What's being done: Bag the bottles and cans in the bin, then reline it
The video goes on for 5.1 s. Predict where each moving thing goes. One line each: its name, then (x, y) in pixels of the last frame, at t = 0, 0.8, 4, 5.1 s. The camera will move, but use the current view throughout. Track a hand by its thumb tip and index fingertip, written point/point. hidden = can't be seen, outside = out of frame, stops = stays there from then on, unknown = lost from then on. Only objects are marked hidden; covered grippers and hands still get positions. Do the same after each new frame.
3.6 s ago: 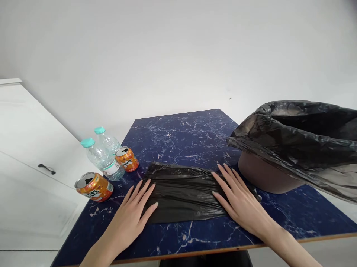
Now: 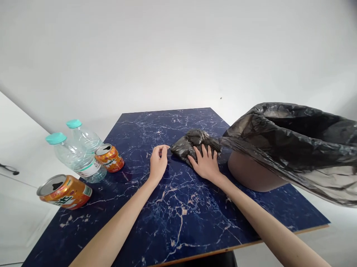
spare black trash bag: (194, 145) (211, 139) (231, 135) (231, 135)
gray-brown waste bin: (262, 169) (262, 169) (173, 156) hidden
black bin liner: (296, 145) (296, 145) (174, 139) hidden
left hand: (165, 146)/(169, 148) (172, 151)/(176, 154) (136, 163)/(147, 157) unknown
right hand: (189, 157)/(195, 147) (190, 148)/(197, 140) (223, 121)/(207, 119) (155, 165)/(138, 147)

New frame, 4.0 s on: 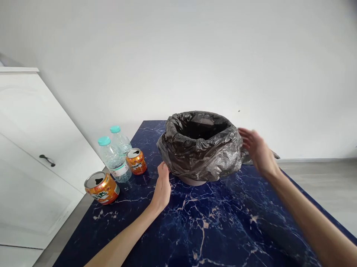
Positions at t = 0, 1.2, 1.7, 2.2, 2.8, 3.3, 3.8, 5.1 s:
gray-brown waste bin: (198, 163) hidden hidden (189, 167) (208, 172) (229, 198) (229, 197) (256, 198)
black bin liner: (201, 147) hidden (194, 150) (192, 153) (208, 163) (225, 186) (226, 187) (254, 190)
right hand: (252, 134)/(234, 131) (205, 169)/(189, 152) (204, 209)/(200, 199) (216, 170)/(200, 166) (211, 164)/(220, 169) (242, 206)/(237, 202) (238, 211)/(214, 184) (247, 123)/(211, 121)

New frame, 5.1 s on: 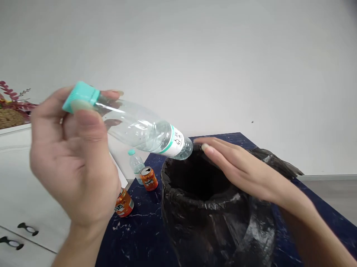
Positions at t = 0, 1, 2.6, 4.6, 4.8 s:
clear bottle with teal cap: (139, 128) (212, 168) stops
clear bottle with teal cap: (137, 165) (137, 165) (175, 113) (194, 175) (194, 175)
orange soda can: (149, 179) (149, 179) (149, 179) hidden (144, 149)
left hand: (107, 109)/(104, 86) (195, 146)/(198, 142) (162, 95)/(171, 58) unknown
right hand: (203, 152)/(191, 147) (210, 136)/(200, 145) (206, 141)/(199, 146) (200, 149)/(194, 151) (200, 149)/(193, 149)

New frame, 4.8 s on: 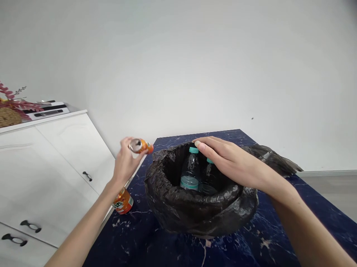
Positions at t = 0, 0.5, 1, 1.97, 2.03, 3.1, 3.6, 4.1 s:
black bin liner: (201, 197) (201, 197) (201, 197) (201, 197) (201, 197) (201, 197) (195, 192) (187, 179)
orange soda can: (141, 147) (203, 164) (209, 187) stops
orange soda can: (123, 202) (123, 202) (123, 202) (111, 155) (120, 145) (189, 179) stops
left hand: (147, 151)/(136, 139) (210, 173)/(210, 134) (145, 150)/(147, 142) (108, 164)/(46, 143) (118, 156)/(53, 133) (170, 145)/(167, 142) (171, 147)/(168, 139) (158, 131)/(155, 128)
right hand: (196, 146)/(190, 146) (216, 126)/(217, 110) (218, 130)/(213, 115) (202, 139)/(202, 126) (202, 138)/(202, 126) (211, 128)/(207, 137) (206, 132)/(204, 134) unknown

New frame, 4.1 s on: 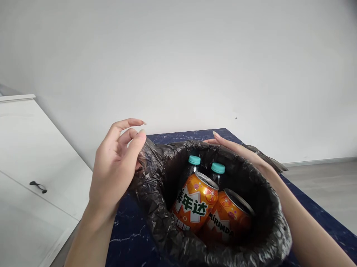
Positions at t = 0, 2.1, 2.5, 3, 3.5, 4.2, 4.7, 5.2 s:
black bin liner: (211, 219) hidden (226, 182) (235, 173) (231, 178) (216, 173) (209, 184) (215, 186)

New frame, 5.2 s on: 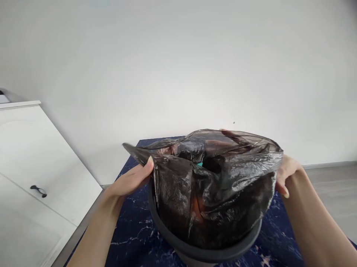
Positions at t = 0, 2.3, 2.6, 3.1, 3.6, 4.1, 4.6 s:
black bin liner: (209, 189) (201, 201) (200, 199) (211, 204) (212, 208) (228, 201) (254, 210)
left hand: (158, 162)/(174, 165) (179, 182)/(182, 203) (176, 180)/(184, 197) (177, 177)/(185, 202) (177, 187)/(182, 203) (180, 172)/(197, 174) (208, 146)/(217, 199)
right hand: (269, 190)/(225, 134) (225, 194)/(221, 220) (221, 195)/(191, 192) (239, 159)/(226, 178) (233, 180)/(238, 208) (283, 112)/(268, 141) (249, 128)/(246, 152)

